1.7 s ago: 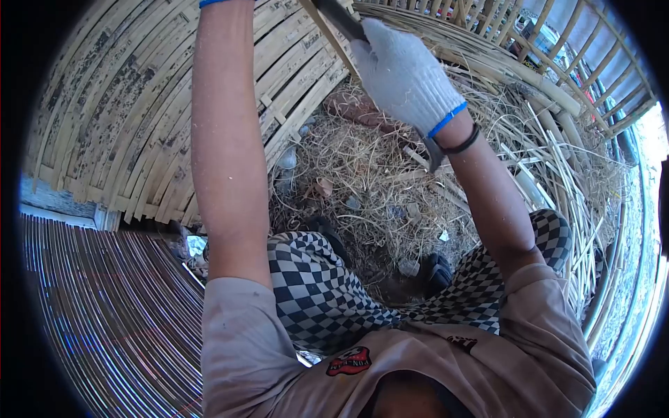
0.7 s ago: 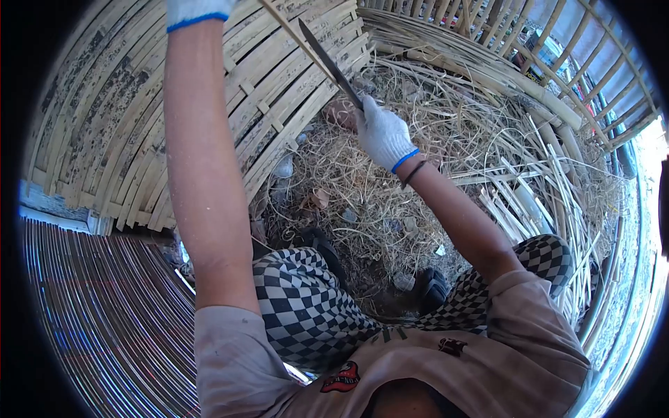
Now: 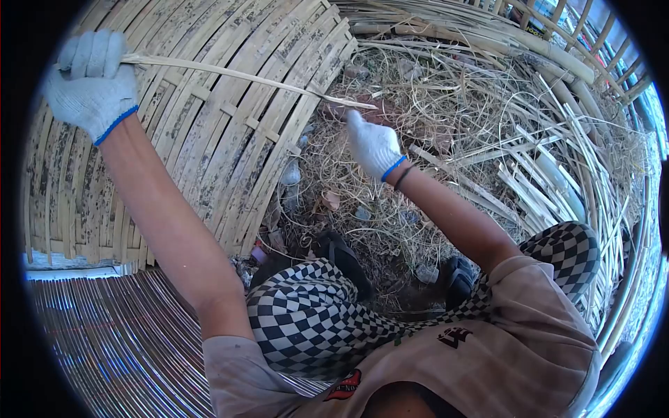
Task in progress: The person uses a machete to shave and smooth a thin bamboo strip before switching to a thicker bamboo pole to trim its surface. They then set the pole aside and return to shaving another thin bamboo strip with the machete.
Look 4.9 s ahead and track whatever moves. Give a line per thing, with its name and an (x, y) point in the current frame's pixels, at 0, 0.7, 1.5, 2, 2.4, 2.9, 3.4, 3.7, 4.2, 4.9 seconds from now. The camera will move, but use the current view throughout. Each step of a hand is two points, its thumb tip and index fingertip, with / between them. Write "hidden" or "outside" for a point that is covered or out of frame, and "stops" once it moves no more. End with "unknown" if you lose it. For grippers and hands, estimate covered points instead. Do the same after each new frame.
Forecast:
machete: (328, 101) (332, 87) (366, 113) (372, 108) (387, 126) (415, 102) (484, 46) (479, 50) stops
long bamboo strip: (193, 65) (194, 62) (200, 61) (193, 56) (191, 50) (201, 37) (215, 22) (198, 4) (203, 8) (190, 30)
right hand: (359, 139)/(357, 126) (352, 121)/(356, 110) (367, 130)/(372, 123) (382, 134)/(385, 127) (390, 151)/(394, 149) unknown

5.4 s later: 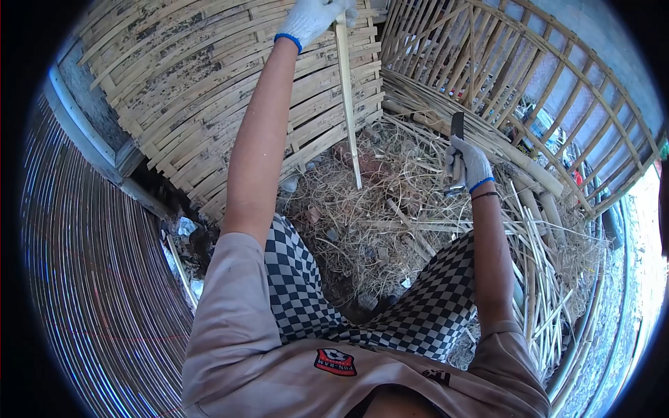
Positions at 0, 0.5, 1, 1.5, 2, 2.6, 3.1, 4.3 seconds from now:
machete: (457, 132) (457, 131) (453, 135) (438, 113) (437, 115) (445, 119) (463, 109) (408, 120)
long bamboo strip: (343, 52) (329, 55) (344, 64) (377, 55) (460, 104) (459, 115) (448, 103) (431, 84)
left hand: outside/(351, 9) outside outside outside/(384, 1) (478, 26)/(457, 50) (474, 26)/(460, 60) (463, 22)/(444, 51) outside/(450, 17)
right hand: (453, 137)/(453, 146) (454, 136)/(454, 145) (448, 144)/(446, 150) (434, 129)/(430, 132) (436, 132)/(438, 128) (446, 135)/(451, 134) (453, 131)/(459, 128) (415, 151)/(420, 147)

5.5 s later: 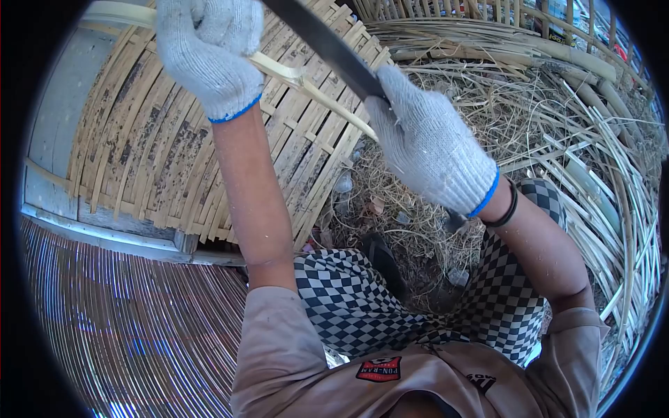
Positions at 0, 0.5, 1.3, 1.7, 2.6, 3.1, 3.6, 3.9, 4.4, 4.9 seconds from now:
machete: (355, 75) (354, 123) (361, 134) (374, 109) (373, 122) (372, 120) (370, 127) (390, 118) (367, 146) (356, 148)
long bamboo strip: (291, 77) (288, 85) (269, 92) (307, 61) (290, 71) (296, 48) (300, 56) (315, 53) (290, 98) (278, 100)
left hand: outside/(195, 23) outside/(194, 32) (151, 22)/(180, 40) outside/(282, 5) (301, 69)/(328, 93) (313, 61)/(343, 70) (308, 64)/(336, 68) (323, 61)/(331, 63) (292, 94)/(309, 90) (275, 101)/(296, 96)
right hand: (377, 118)/(387, 113) (379, 146)/(389, 143) (382, 157)/(387, 149) (386, 133)/(394, 122) (387, 140)/(393, 131) (378, 134)/(381, 135) (371, 138)/(375, 139) (385, 131)/(386, 128) (361, 157)/(368, 146) (345, 161)/(354, 146)

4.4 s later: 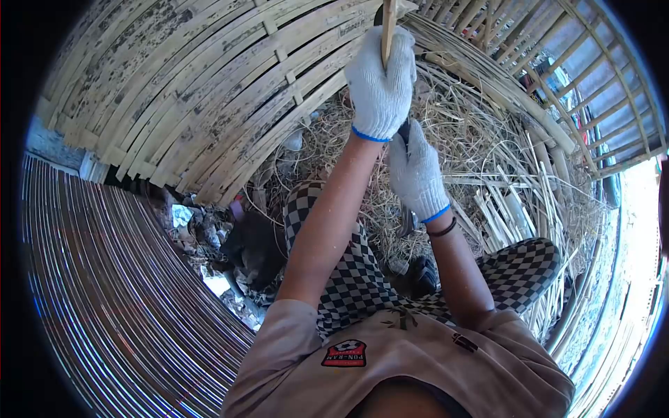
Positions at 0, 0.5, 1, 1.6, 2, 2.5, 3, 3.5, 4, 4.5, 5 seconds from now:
machete: (403, 129) (393, 126) (393, 127) (397, 130) (373, 129) (373, 114) (373, 125) (364, 121) (367, 129) (383, 149) (390, 153)
long bamboo strip: (387, 40) (365, 31) (367, 31) (373, 33) (327, 36) (328, 27) (349, 48) (300, 43) (318, 44) (343, 39) (329, 36)
left hand: (403, 38)/(410, 45) (375, 31)/(383, 41) (380, 33)/(388, 43) (387, 34)/(394, 43) (273, 23)/(354, 24) (290, 19)/(348, 57) (263, 36)/(349, 71) (228, 40)/(316, 66) (247, 30)/(332, 64) (380, 64)/(380, 85) (390, 75)/(383, 99)
right hand: (396, 138)/(400, 129) (379, 134)/(384, 121) (381, 135)/(390, 120) (384, 137)/(396, 121) (376, 156)/(385, 144) (379, 157)/(388, 150) (373, 161)/(381, 155) (370, 169)/(375, 158) (370, 174)/(381, 164) (385, 175)/(389, 166) (385, 170)/(391, 165)

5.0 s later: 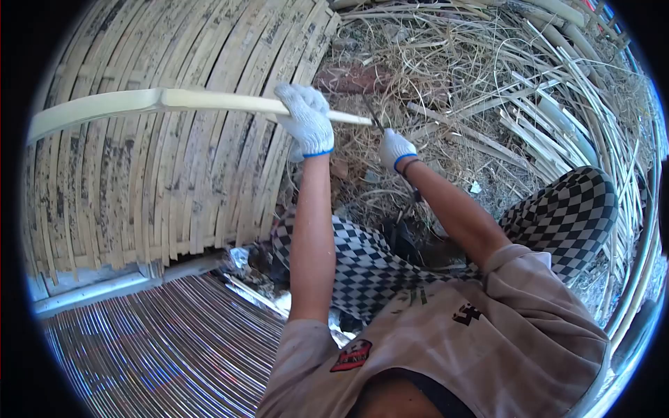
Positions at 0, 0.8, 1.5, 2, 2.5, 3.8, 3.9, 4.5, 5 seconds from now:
machete: (376, 120) (374, 123) (395, 138) (396, 136) (400, 108) (309, 74) (330, 72) (335, 71) (339, 78)
long bamboo strip: (199, 99) (193, 116) (191, 114) (190, 76) (185, 85) (183, 99) (182, 103) (188, 93) (184, 111)
left hand: (281, 76)/(297, 99) (260, 92)/(285, 115) (244, 95)/(271, 107) (226, 80)/(281, 85) (211, 79)/(247, 63) (202, 93)/(243, 87) (202, 93)/(241, 89) (203, 88)/(243, 80) (198, 104)/(237, 96)
right hand: (380, 140)/(384, 132) (384, 148)/(388, 140) (405, 163)/(408, 157) (404, 156)/(407, 150) (395, 127)/(396, 124) (334, 98)/(340, 98) (340, 93)/(347, 94) (348, 89)/(351, 90) (352, 96)/(356, 99)

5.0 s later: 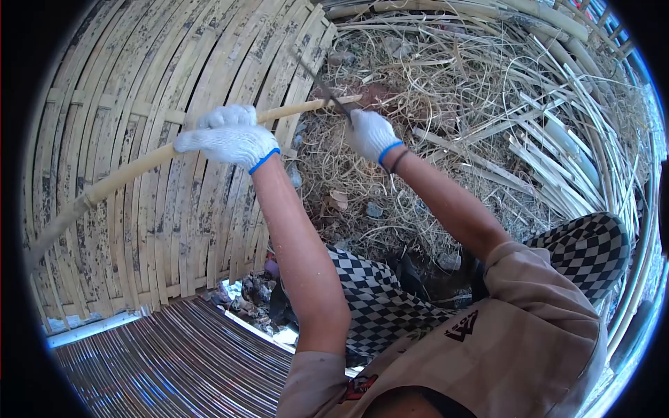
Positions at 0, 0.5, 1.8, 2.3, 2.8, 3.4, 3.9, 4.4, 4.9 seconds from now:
machete: (337, 102) (372, 115) (379, 115) (382, 120) (350, 107) (378, 121) (325, 112) (364, 110) (402, 147)
long bamboo strip: (152, 159) (147, 155) (161, 140) (165, 140) (168, 144) (169, 136) (166, 136) (165, 154) (89, 108)
left hand: (169, 149)/(217, 135) (166, 146)/(217, 136) (200, 93)/(230, 125) (208, 90)/(231, 121) (204, 97)/(227, 126) (206, 91)/(229, 119) (208, 91)/(229, 120) (203, 105)/(224, 131) (136, 138)/(177, 132)
right hand: (352, 124)/(356, 127) (376, 136)/(381, 138) (384, 137)/(387, 132) (392, 146)/(396, 143) (360, 133)/(365, 129) (383, 146)/(387, 142) (343, 138)/(349, 134) (369, 135)/(373, 135) (401, 169)/(404, 174)

